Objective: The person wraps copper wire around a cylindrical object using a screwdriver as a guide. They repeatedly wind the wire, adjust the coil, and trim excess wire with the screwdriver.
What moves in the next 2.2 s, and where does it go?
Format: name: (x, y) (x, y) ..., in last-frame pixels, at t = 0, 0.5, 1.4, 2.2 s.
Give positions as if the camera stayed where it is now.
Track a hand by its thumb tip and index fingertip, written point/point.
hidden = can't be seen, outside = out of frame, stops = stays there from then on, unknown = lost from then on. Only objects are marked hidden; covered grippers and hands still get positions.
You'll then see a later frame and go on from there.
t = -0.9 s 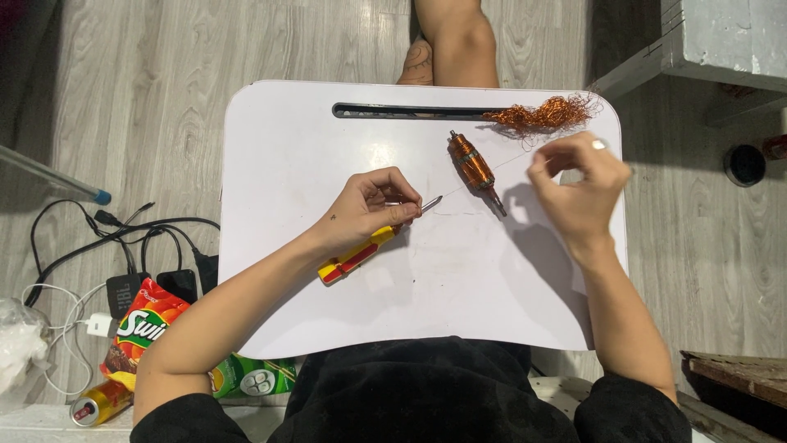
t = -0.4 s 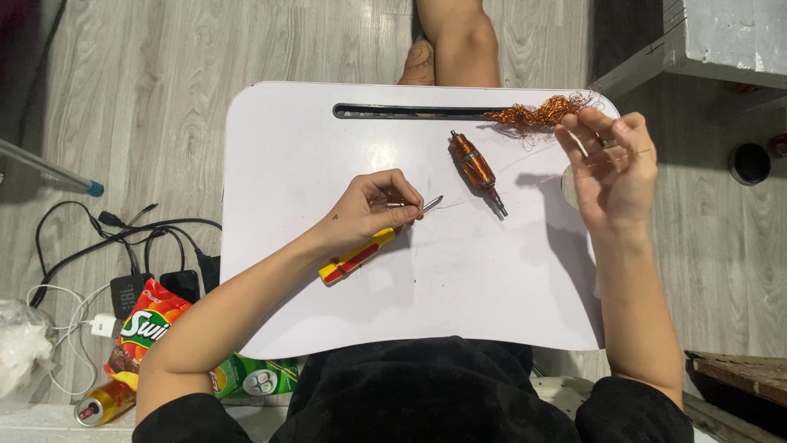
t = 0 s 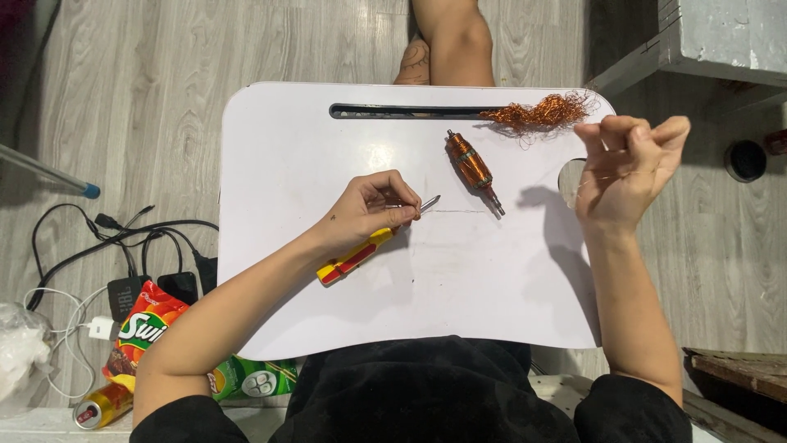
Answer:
thin copper wire strand with coiled end: (473, 210) (480, 197) (467, 206) (446, 187)
left hand: (415, 214)/(409, 210) (416, 214)/(408, 211) (413, 216)/(415, 216) (390, 173)/(396, 169)
right hand: (636, 126)/(650, 142) (591, 137)/(596, 151) (660, 94)/(682, 96) (585, 189)/(589, 191)

